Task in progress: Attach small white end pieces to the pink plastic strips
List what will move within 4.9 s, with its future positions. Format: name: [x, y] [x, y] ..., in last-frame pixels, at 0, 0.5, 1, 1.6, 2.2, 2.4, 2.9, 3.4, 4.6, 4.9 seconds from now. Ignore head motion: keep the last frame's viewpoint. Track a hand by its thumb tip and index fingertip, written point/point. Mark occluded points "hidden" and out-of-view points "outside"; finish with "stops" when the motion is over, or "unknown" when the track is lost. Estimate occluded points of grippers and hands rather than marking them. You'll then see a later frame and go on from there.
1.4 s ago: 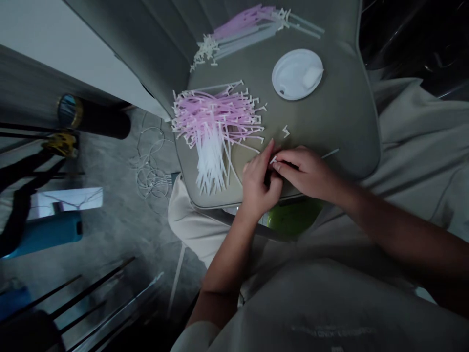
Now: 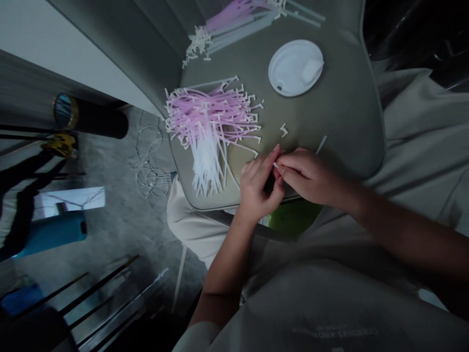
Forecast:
thin white plastic strip with end piece: [302, 166] [303, 166] [303, 166] [302, 166] [304, 167] [305, 164] [306, 171] [291, 193] [311, 188] [304, 165]
left hand: [283, 179]/[282, 149] [284, 180]/[283, 149] [283, 178]/[283, 148] [281, 178]/[282, 149] [281, 176]/[283, 147] [279, 175]/[283, 148] [275, 170]/[279, 161] [272, 169]/[273, 156] [283, 202]/[283, 194] [268, 178]/[270, 171]
right hand: [279, 168]/[288, 182] [279, 168]/[288, 182] [279, 169]/[289, 181] [279, 167]/[289, 178] [280, 166]/[289, 177] [279, 166]/[288, 179] [283, 166]/[277, 172] [303, 154]/[292, 144] [370, 163]/[346, 161] [379, 141]/[357, 143]

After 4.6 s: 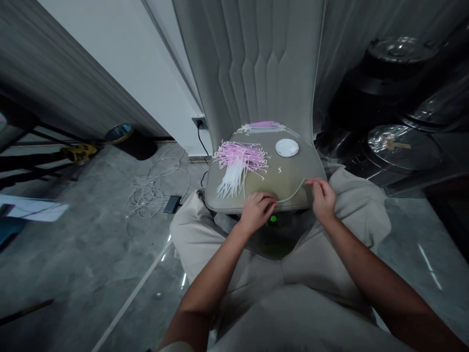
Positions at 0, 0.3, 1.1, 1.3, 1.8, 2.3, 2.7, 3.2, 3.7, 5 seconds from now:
thin white plastic strip with end piece: [291, 197] [288, 185] stops
left hand: [275, 204]/[275, 202] [268, 189]/[269, 187] [265, 189]/[267, 183] [265, 189]/[267, 183] [264, 189]/[266, 182] [267, 189]/[266, 183] [270, 190]/[269, 189] [270, 190]/[268, 188] [271, 189]/[269, 187] [261, 126]/[259, 122]
right hand: [314, 183]/[307, 184] [319, 177]/[312, 179] [315, 173]/[329, 162] [314, 170]/[319, 169] [314, 171]/[312, 172] [320, 168]/[315, 176] [320, 167]/[314, 173] [319, 168]/[312, 172] [313, 171]/[313, 170] [302, 162]/[309, 155]

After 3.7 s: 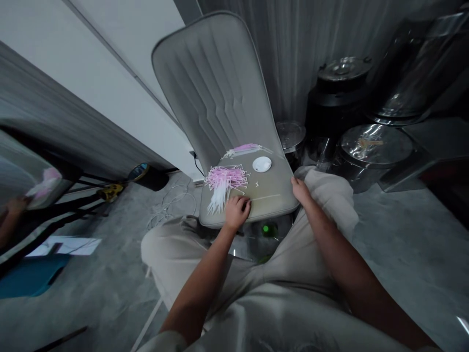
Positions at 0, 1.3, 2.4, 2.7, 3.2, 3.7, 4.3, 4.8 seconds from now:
short pale pink plastic strip: hidden hidden [241, 138] [250, 173] [252, 185] hidden hidden hidden
left hand: [249, 201]/[249, 199] [243, 148]/[241, 145] [238, 144]/[237, 144] [245, 178]/[245, 177] [253, 189]/[253, 189] [235, 193]/[238, 192] [251, 196]/[254, 191] [263, 192]/[263, 192]
right hand: [288, 180]/[289, 178] [276, 173]/[282, 167] [276, 174]/[282, 166] [276, 174]/[282, 166] [276, 173]/[282, 166] [281, 174]/[279, 165] [286, 168]/[289, 168] [288, 169]/[291, 169]

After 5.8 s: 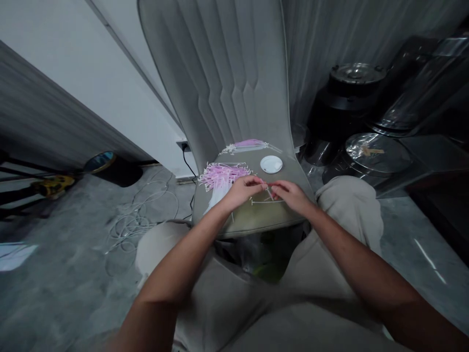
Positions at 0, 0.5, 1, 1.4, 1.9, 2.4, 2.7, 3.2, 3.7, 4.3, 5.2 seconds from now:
thin white plastic strip with end piece: [267, 202] [267, 202] [269, 202] [267, 203] [266, 200] [265, 198] [265, 198] [262, 192] [264, 197] [270, 214] [273, 210]
short pale pink plastic strip: [269, 191] [271, 181] [274, 185] [270, 189] [269, 184] [270, 184] [269, 184] [271, 181] [273, 182] [275, 184] [277, 179]
left hand: [267, 187]/[264, 188] [260, 192]/[258, 194] [253, 203]/[251, 203] [255, 206]/[255, 205] [258, 198]/[260, 198] [257, 194]/[258, 194] [258, 196]/[258, 197] [258, 193]/[258, 195] [260, 193]/[259, 193] [262, 195]/[263, 194] [268, 223]/[270, 218]
right hand: [272, 187]/[267, 186] [265, 188]/[263, 191] [268, 187]/[266, 185] [261, 194]/[260, 194] [260, 190]/[259, 190] [260, 188]/[260, 191] [259, 189]/[259, 192] [260, 189]/[261, 191] [261, 190]/[262, 192] [263, 190]/[263, 192] [265, 183]/[266, 187]

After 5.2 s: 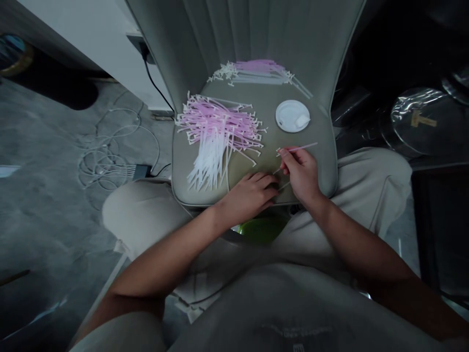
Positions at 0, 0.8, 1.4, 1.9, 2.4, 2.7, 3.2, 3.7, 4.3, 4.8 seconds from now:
thin white plastic strip with end piece: [283, 187] [285, 181] [285, 176] [279, 175] [279, 174] [281, 169] [277, 170] [266, 177] [264, 179] [262, 181]
short pale pink plastic strip: [302, 148] [298, 147] [287, 154] [293, 151] [293, 151] [307, 150] [318, 151] [314, 151] [306, 149] [301, 154]
left hand: [273, 203]/[277, 197] [272, 186]/[273, 185] [270, 180]/[274, 179] [271, 178]/[273, 173] [271, 178]/[271, 177] [260, 172]/[257, 174] [248, 174]/[253, 168] [258, 160]/[257, 165] [268, 165]/[263, 160] [268, 166]/[266, 161]
right hand: [282, 150]/[280, 155] [282, 151]/[280, 160] [271, 162]/[271, 166] [275, 158]/[274, 164] [275, 158]/[276, 164] [288, 157]/[288, 164] [300, 157]/[300, 164] [298, 159]/[299, 165] [300, 159]/[305, 169] [307, 153]/[309, 169]

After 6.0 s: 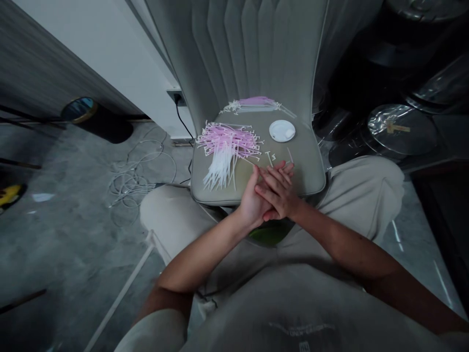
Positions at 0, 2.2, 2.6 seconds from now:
right hand: [258, 222]/[249, 194] [276, 289]/[279, 265] [276, 289]/[280, 275]

